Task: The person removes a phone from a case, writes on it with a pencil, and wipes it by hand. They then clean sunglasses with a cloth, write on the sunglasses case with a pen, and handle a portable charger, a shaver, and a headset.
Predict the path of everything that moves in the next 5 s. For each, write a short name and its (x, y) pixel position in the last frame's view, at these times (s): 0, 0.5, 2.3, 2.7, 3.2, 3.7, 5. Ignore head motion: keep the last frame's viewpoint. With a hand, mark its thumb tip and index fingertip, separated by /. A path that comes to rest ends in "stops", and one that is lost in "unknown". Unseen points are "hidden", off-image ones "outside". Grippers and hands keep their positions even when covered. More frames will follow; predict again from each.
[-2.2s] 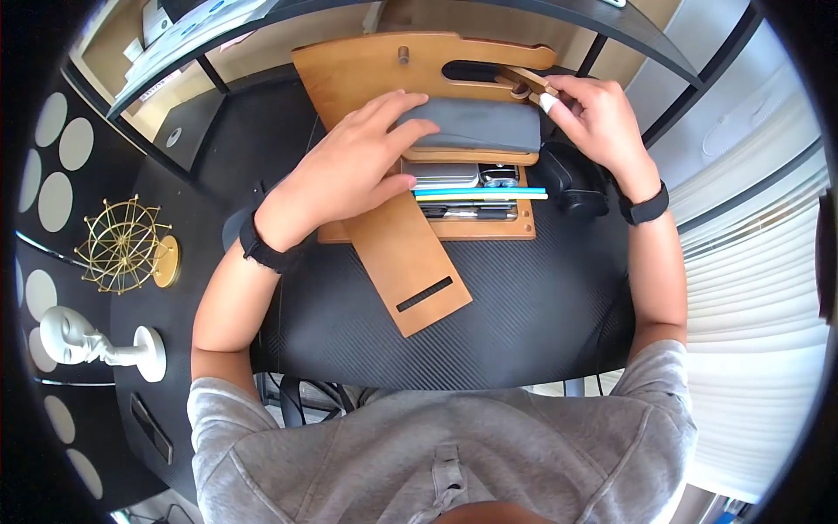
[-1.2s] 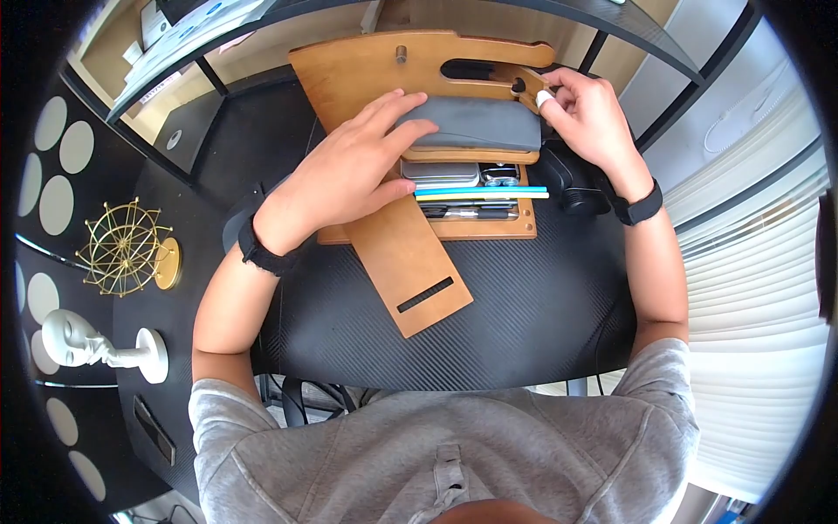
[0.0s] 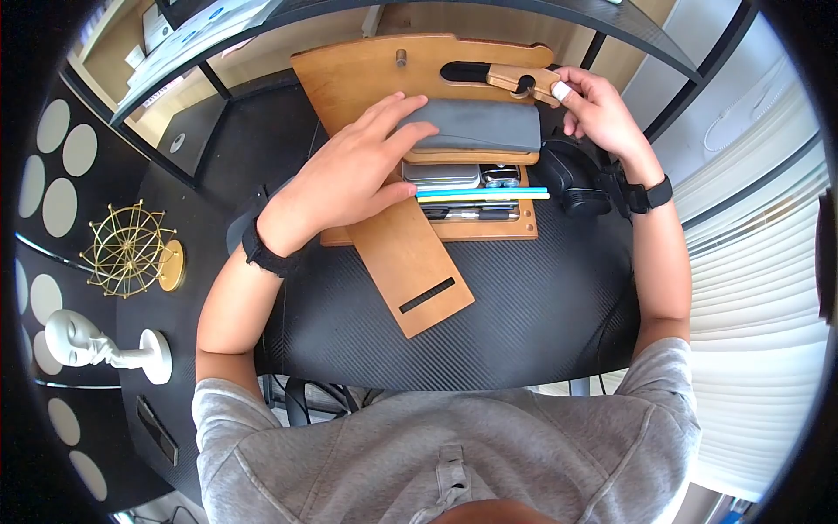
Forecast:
small notched wooden bracket: (525, 83) (550, 82) (558, 81) (560, 75) (539, 87) (522, 85) (529, 92)
right hand: (551, 86)/(545, 88) (570, 85)/(565, 81) (565, 81)/(558, 73) (579, 69)/(566, 65) (551, 103)/(545, 89) (536, 102)/(523, 82) (552, 111)/(533, 94)

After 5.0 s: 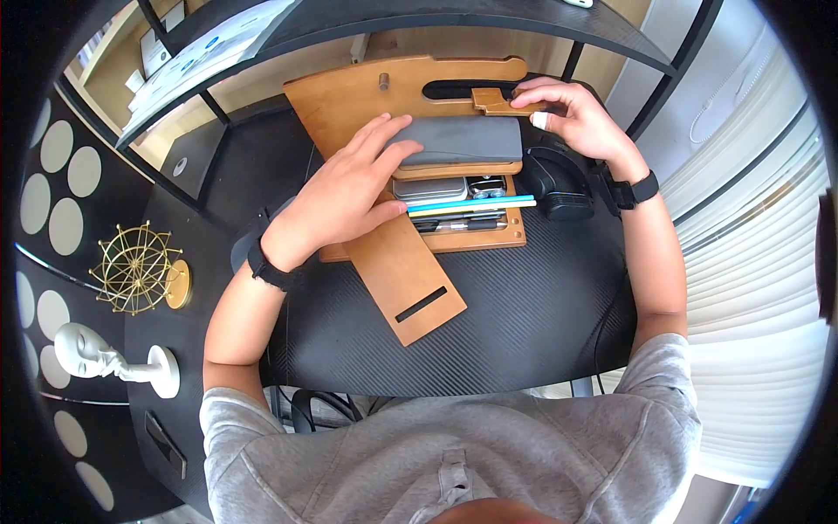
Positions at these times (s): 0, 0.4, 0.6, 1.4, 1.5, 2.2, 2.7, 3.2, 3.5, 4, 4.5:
small notched wooden bracket: (508, 103) (512, 104) (508, 104) (500, 105) (501, 96) (458, 138) (405, 142) (430, 158) (447, 127) (464, 114) (460, 120)
right hand: (532, 120)/(512, 105) (536, 123)/(516, 105) (534, 121)/(515, 104) (527, 119)/(509, 103) (530, 116)/(513, 101) (492, 119)/(465, 124) (451, 165)/(437, 139) (443, 186)/(425, 121) (458, 155)/(456, 100) (471, 140)/(474, 95) (465, 146)/(467, 97)

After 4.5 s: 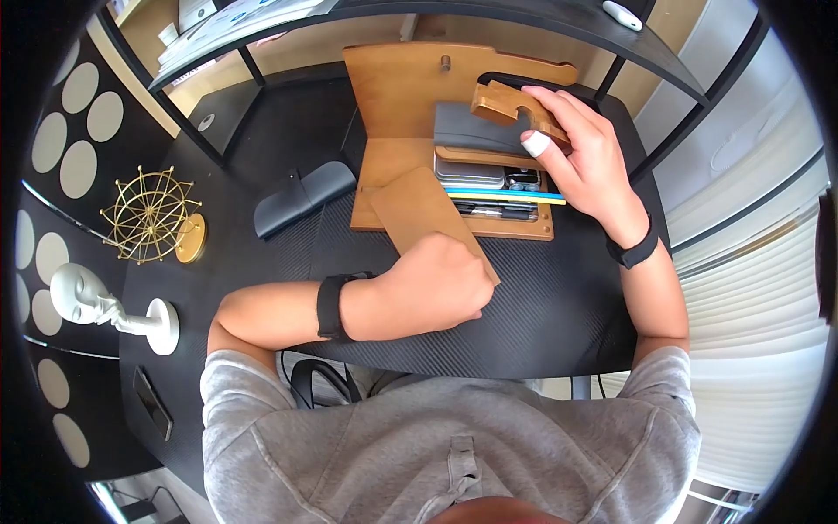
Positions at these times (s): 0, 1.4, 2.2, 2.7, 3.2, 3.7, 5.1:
small notched wooden bracket: (520, 111) (535, 104) (532, 112) (514, 133) (467, 203) (411, 199) (400, 184)
slotted wooden panel: (429, 231) (387, 243) (365, 136) (369, 136) (389, 134) (391, 127) (398, 127)
left hand: (470, 313)/(449, 292) (372, 191)/(396, 158) (340, 89)/(344, 68) (360, 97)/(371, 71) (391, 124)/(418, 62) (393, 129)/(418, 55) (386, 151)/(416, 55)
right hand: (522, 136)/(528, 93) (539, 131)/(542, 87) (531, 139)/(531, 91) (515, 155)/(517, 108) (455, 219)/(444, 191) (413, 218)/(408, 196) (419, 202)/(428, 178)

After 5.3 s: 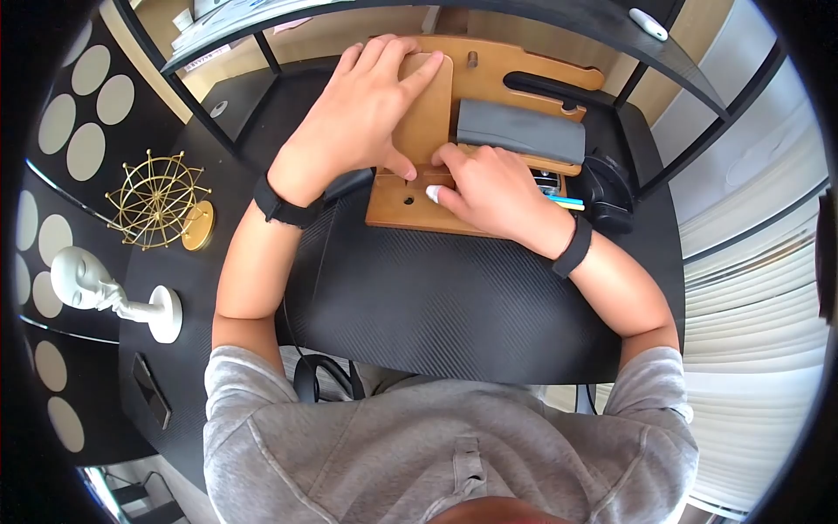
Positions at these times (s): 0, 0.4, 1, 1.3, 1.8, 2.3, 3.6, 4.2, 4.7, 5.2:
black headset: (606, 193) (606, 193) (606, 193) (606, 193) (606, 193) (606, 193) (606, 193) (610, 168) (621, 87) (589, 70)
left hand: (394, 153)/(442, 52) (367, 164)/(432, 61) (368, 162)/(430, 64) (370, 156)/(431, 62) (373, 155)/(432, 63) (377, 159)/(437, 71) (424, 170)/(451, 75) stops
right hand: (439, 190)/(445, 166) (439, 196)/(452, 186) (436, 191)/(455, 182) (438, 187)/(448, 173) (460, 173)/(467, 156) (554, 118)/(563, 110) (602, 142)/(600, 114) (612, 153)/(613, 130) (614, 65)/(614, 55) (576, 75)/(580, 50)

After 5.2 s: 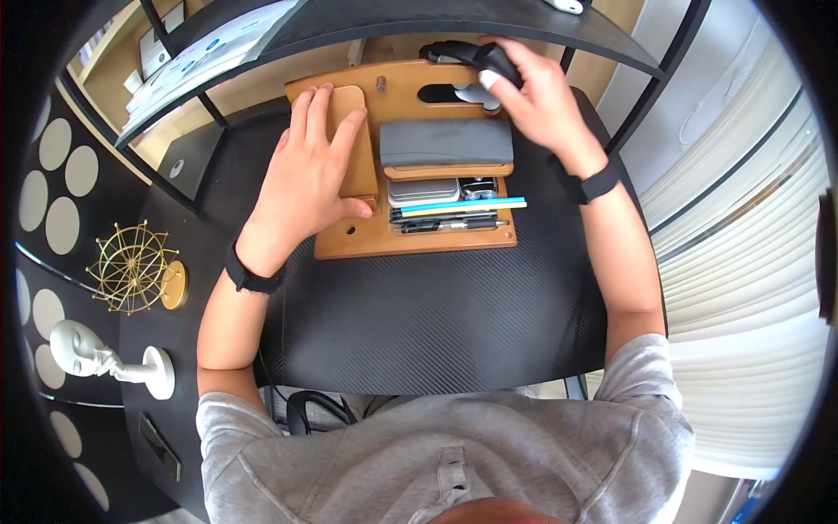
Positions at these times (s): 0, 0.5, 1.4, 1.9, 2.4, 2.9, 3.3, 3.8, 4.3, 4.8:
black headset: (477, 68) (459, 69) (465, 72) (463, 75) (469, 79) (464, 77) stops
right hand: (485, 74)/(485, 47) (468, 84)/(460, 47) (482, 89)/(480, 65) (498, 94)/(496, 65) (508, 106)/(507, 83) (499, 92)/(497, 63) (501, 91)/(495, 61) (501, 90)/(499, 67) stops

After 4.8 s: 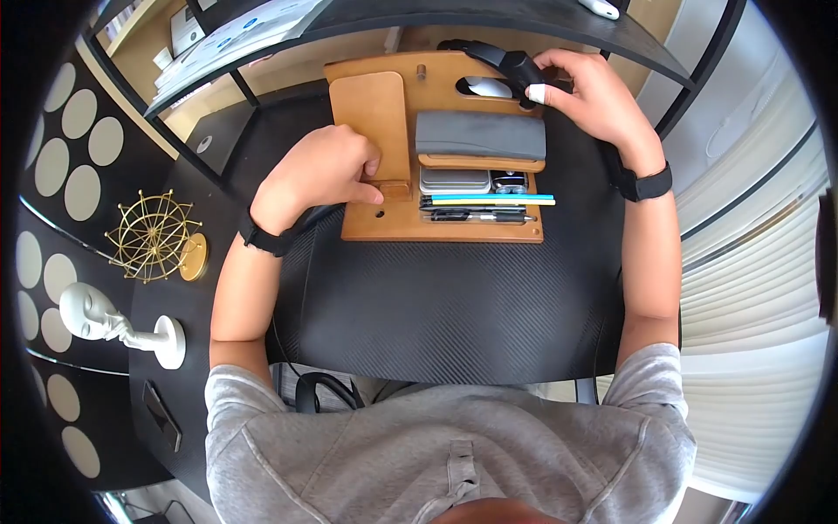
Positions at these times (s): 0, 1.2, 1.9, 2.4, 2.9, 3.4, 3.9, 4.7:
black leather sunglasses case: (302, 223) (302, 223) (296, 206) (275, 140) (342, 123) (351, 120) stops
left hand: (369, 197)/(362, 174) (345, 197)/(335, 170) (306, 201)/(302, 177) (256, 119)/(250, 104) (333, 95)/(325, 66) (348, 94)/(329, 53) stops
right hand: (534, 90)/(533, 68) (533, 89)/(536, 65) (535, 89)/(542, 74) (531, 92)/(536, 74) (531, 92)/(535, 72) (535, 91)/(539, 73) (531, 91)/(538, 71) (540, 192)/(538, 178)

